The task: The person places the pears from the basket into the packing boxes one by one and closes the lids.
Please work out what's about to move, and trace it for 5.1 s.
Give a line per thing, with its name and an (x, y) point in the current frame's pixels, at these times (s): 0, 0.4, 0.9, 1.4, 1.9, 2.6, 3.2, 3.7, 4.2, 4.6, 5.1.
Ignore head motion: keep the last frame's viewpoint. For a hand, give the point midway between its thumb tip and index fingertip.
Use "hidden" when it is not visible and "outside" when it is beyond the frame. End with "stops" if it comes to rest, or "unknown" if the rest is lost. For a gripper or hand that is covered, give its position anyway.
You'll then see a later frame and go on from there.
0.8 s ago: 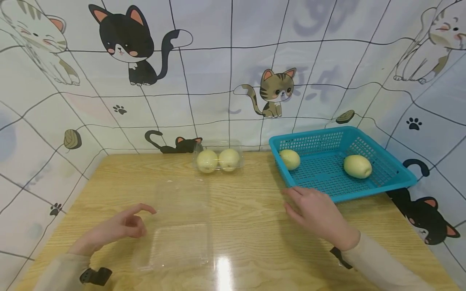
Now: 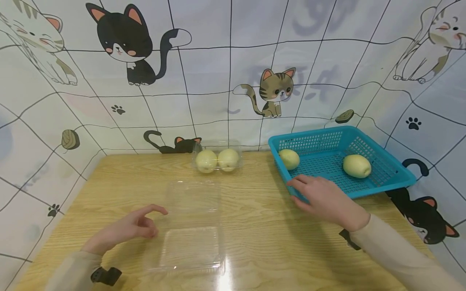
open clear plastic clamshell box: (191, 226) (197, 226) (202, 225) (205, 225) (209, 224) (216, 220) (221, 216) (223, 215) (223, 215) stops
left hand: (164, 224) (170, 222) (175, 221) (178, 221) (182, 220) (190, 218) (198, 215) (199, 215) (199, 215) (200, 215) (203, 215)
right hand: (293, 192) (296, 194) (300, 191) (302, 183) (306, 178) (307, 170) (304, 162) (299, 156) (291, 157) (288, 159) (287, 159)

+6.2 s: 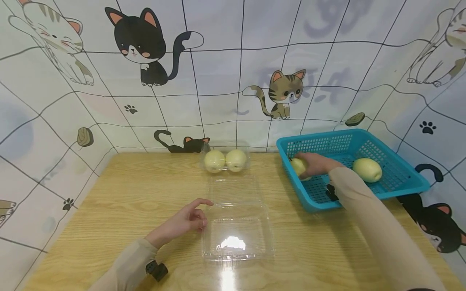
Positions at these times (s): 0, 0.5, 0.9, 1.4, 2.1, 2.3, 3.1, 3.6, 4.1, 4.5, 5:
yellow pear: (299, 168) (301, 169) (302, 168) (304, 168) (308, 169) (308, 169) (300, 173) (294, 181) (283, 191) (279, 199) (273, 208)
right hand: (299, 168) (301, 170) (302, 168) (304, 170) (308, 170) (308, 169) (300, 173) (293, 181) (284, 190) (280, 197) (273, 207)

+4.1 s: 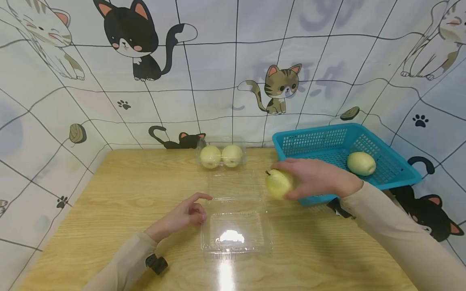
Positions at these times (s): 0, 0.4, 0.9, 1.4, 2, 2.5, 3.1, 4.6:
yellow pear: (280, 184) (275, 192) (270, 201) (264, 208) (257, 219) (255, 223) (254, 224) (254, 228)
right hand: (281, 184) (276, 191) (269, 201) (265, 208) (257, 217) (256, 223) (255, 224) (250, 223)

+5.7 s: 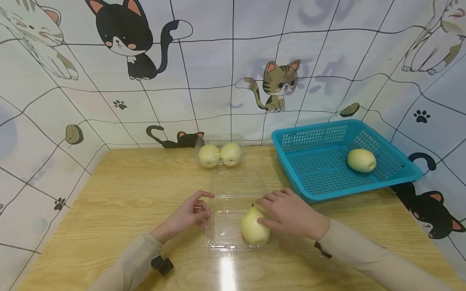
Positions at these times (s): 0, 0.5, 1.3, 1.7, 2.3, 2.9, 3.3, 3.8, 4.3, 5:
right hand: (259, 212) (274, 208) (290, 199) (294, 195) (302, 191) (311, 183) (318, 178) (328, 169) (336, 166) (341, 161)

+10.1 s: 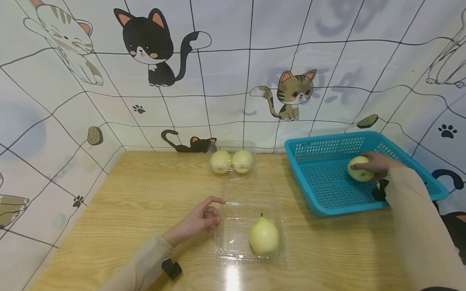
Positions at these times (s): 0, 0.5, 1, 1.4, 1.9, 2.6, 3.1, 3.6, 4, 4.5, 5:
yellow pear: (361, 169) (354, 160) (348, 158) (345, 157) (339, 156) (332, 157) (326, 159) (314, 164) (306, 168) (297, 178) (285, 194)
right hand: (362, 162) (352, 154) (346, 152) (342, 152) (337, 153) (328, 154) (321, 157) (311, 163) (303, 167) (293, 176) (280, 192)

